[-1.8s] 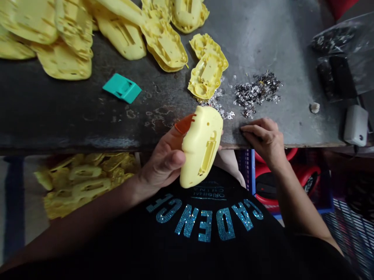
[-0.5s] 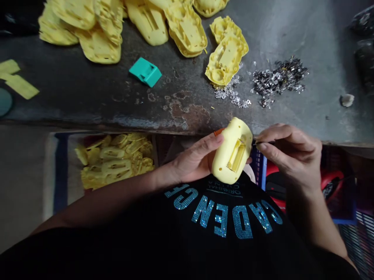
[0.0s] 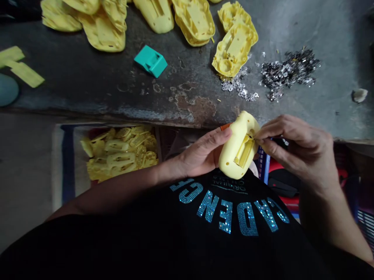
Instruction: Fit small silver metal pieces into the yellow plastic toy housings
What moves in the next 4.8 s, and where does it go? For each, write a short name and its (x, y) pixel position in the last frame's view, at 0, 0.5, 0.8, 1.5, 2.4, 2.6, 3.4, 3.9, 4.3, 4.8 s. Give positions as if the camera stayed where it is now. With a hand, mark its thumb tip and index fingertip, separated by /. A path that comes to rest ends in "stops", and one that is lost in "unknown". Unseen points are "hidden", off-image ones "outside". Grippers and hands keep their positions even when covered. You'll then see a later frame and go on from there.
yellow plastic toy housing: (240, 145) (241, 147) (242, 148) (243, 138) (243, 132) (242, 131) (243, 145) (245, 148) (241, 143) (239, 143)
small silver metal piece: (253, 138) (259, 139) (257, 139) (259, 135) (269, 144) (269, 143) (262, 136) (259, 137) (253, 132) hidden
left hand: (233, 127)/(250, 130) (233, 126)/(256, 133) (236, 127)/(255, 134) (236, 125)/(250, 123) (225, 113)/(256, 126) (222, 109)/(253, 125) (240, 120)/(266, 134) (245, 123)/(258, 130) (238, 120)/(251, 124) (237, 118)/(254, 123)
right hand: (258, 142)/(255, 144) (263, 142)/(266, 139) (260, 142)/(263, 141) (263, 143)/(271, 141) (269, 157)/(294, 143) (268, 155)/(294, 140) (263, 142)/(273, 134) (261, 142)/(269, 139) (257, 140)/(252, 134) (256, 142)/(244, 134)

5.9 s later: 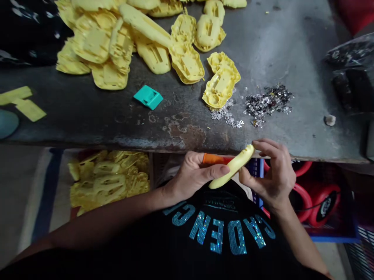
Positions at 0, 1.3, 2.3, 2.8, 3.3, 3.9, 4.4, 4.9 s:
yellow plastic toy housing: (233, 167) (209, 156) (221, 167) (220, 166) (229, 171) (213, 171) hidden hidden
yellow plastic toy housing: (220, 87) (220, 87) (220, 87) (220, 87) (220, 87) (220, 87) (220, 87) (207, 146)
left hand: (229, 169)/(232, 165) (201, 138)/(223, 141) (214, 146)/(233, 149) (210, 144)/(235, 150) (231, 182)/(231, 150) (206, 192)/(216, 158) unknown
right hand: (239, 164)/(252, 145) (244, 140)/(241, 140) (235, 165)/(224, 166) (241, 162)/(225, 157) (234, 165)/(233, 140) (220, 163)/(222, 142) (239, 93)/(225, 84) (228, 139)/(222, 134)

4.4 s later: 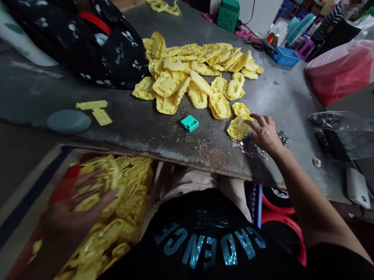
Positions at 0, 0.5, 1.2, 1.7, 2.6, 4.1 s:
yellow plastic toy housing: (239, 128) (233, 167) (228, 168) (229, 165) (229, 170) (239, 180)
right hand: (251, 131)/(243, 123) (251, 163)/(244, 159) (263, 159)/(262, 152) (275, 163)/(272, 162) (263, 160)/(262, 160) (264, 175)/(265, 174)

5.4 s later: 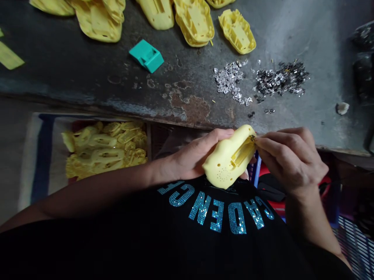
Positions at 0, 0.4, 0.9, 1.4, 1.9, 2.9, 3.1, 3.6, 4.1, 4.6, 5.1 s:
small silver metal piece: (252, 138) (253, 140) (257, 140) (255, 141) (253, 137) (244, 138) (249, 137) hidden hidden hidden hidden
left hand: (238, 127)/(254, 147) (239, 128)/(255, 145) (240, 127)/(257, 145) (241, 127)/(259, 147) (230, 122)/(258, 143) (234, 126)/(247, 130) (232, 127)/(247, 137) (238, 139)/(249, 128) (237, 137)/(247, 130) (237, 138)/(246, 131) (233, 124)/(249, 131)
right hand: (257, 147)/(251, 141) (257, 148)/(252, 143) (260, 149)/(256, 141) (261, 149)/(254, 142) (262, 149)/(259, 135) (255, 147)/(248, 141) (259, 143)/(252, 138) (253, 142)/(255, 142) (251, 141)/(254, 146) (252, 140)/(256, 143) (256, 143)/(248, 138)

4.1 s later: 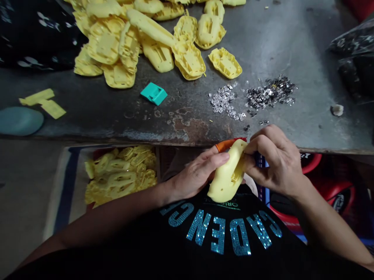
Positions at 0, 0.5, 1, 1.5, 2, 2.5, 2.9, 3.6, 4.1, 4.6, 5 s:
yellow plastic toy housing: (228, 171) (229, 170) (226, 167) (228, 165) (241, 168) (250, 165) (240, 182) (203, 133) (220, 151) (229, 159) (231, 158)
small silver metal piece: hidden hidden hidden hidden hidden hidden hidden hidden (232, 140) (242, 148) (245, 152)
left hand: (232, 151)/(244, 143) (232, 153)/(243, 143) (226, 141)/(246, 143) (228, 148)/(239, 140) (247, 182)/(248, 146) (250, 192)/(260, 150) (220, 201)/(234, 136) (191, 133)/(206, 114) (208, 138)/(233, 133) (218, 145)/(247, 141) (221, 146)/(246, 147)
right hand: (247, 153)/(250, 158) (249, 152)/(252, 155) (253, 154)/(244, 151) (246, 151)/(244, 140) (251, 152)/(253, 146) (261, 156)/(268, 145) (232, 162)/(228, 165) (246, 112)/(247, 118) (236, 141)/(238, 144) (246, 149)/(248, 153) (249, 153)/(253, 156)

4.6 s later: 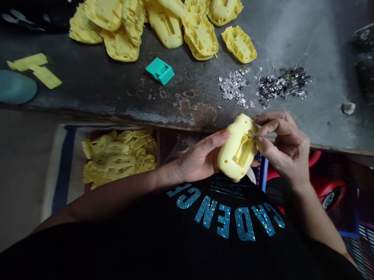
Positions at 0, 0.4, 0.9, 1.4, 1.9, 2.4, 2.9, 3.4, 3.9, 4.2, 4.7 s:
left hand: (230, 130)/(256, 131) (231, 132)/(255, 136) (235, 141)/(257, 138) (240, 143)/(247, 131) (234, 131)/(251, 135) (234, 135)/(246, 139) (234, 132)/(246, 132) (239, 139)/(249, 136) (243, 143)/(247, 132) (242, 144)/(250, 133) (231, 129)/(250, 136)
right hand: (256, 138)/(258, 142) (259, 142)/(263, 145) (255, 143)/(261, 145) (252, 143)/(256, 144) (255, 140)/(253, 138) (252, 150)/(246, 141) (254, 145)/(251, 141) (252, 143)/(259, 146) (252, 143)/(258, 145) (250, 145)/(257, 147) (260, 145)/(250, 136)

